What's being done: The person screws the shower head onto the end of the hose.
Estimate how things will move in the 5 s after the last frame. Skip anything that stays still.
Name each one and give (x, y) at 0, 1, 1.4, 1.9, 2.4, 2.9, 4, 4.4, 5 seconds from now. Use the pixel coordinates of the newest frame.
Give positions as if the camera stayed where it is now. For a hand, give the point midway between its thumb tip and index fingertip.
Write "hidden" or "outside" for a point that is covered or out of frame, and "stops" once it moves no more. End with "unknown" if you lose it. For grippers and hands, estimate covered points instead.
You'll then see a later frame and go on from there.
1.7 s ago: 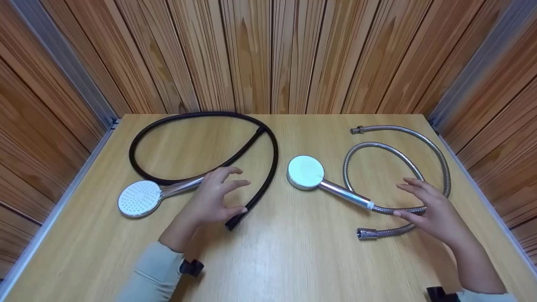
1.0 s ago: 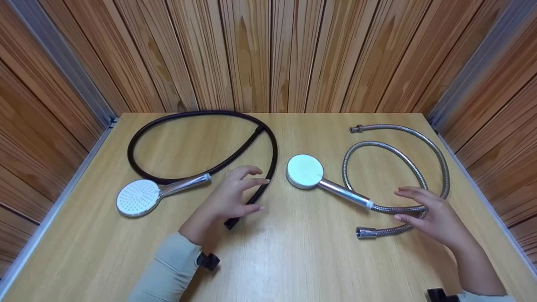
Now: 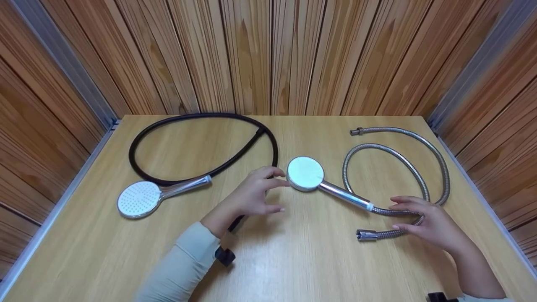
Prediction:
left hand: (291, 198) (310, 196) (321, 197) (329, 198) (333, 196) (338, 192) (329, 188) stops
right hand: (395, 220) (392, 225) (393, 227) (393, 229) (392, 230) (386, 233) (373, 234) (370, 237) (372, 231)

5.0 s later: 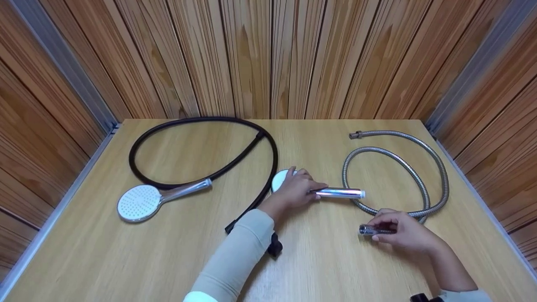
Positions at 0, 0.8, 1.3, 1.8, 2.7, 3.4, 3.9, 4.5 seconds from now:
chrome shower head with round white face: (316, 192) (315, 189) (310, 189) (306, 191) (309, 198) stops
left hand: (328, 192) (326, 189) (321, 189) (317, 192) (320, 200) stops
right hand: (373, 234) (376, 224) (374, 219) (374, 215) (370, 218) (370, 219) (367, 216) (371, 222)

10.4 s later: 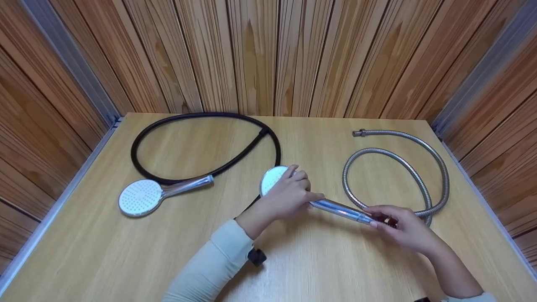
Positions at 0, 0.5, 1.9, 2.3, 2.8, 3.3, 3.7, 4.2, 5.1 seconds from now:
right hand: (371, 220) (370, 223) (371, 218) (372, 219) (372, 215) (373, 217) (374, 217) (378, 218) (384, 221)

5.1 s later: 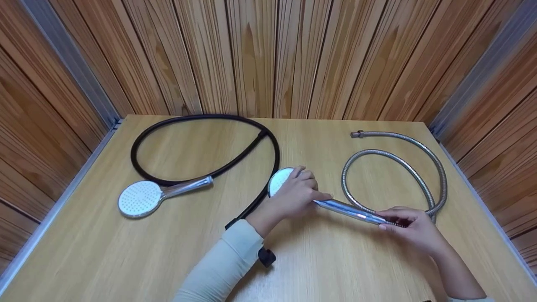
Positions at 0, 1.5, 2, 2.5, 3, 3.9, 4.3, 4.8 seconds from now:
left hand: (330, 200) (334, 198) (332, 193) (333, 192) (326, 191) (300, 188) (290, 190) (273, 189)
right hand: (382, 221) (385, 226) (385, 227) (381, 218) (368, 212) (360, 208) (353, 206) (340, 202)

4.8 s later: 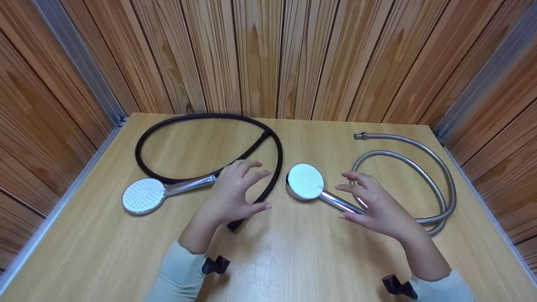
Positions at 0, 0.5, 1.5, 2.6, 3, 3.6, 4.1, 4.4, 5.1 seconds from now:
left hand: (276, 189) (259, 190) (225, 189) (190, 187) (178, 187) (172, 187) (178, 191) (181, 191) (184, 191)
right hand: (342, 203) (331, 203) (309, 194) (277, 194) (267, 197) (261, 201) (256, 205) (254, 206) (252, 208)

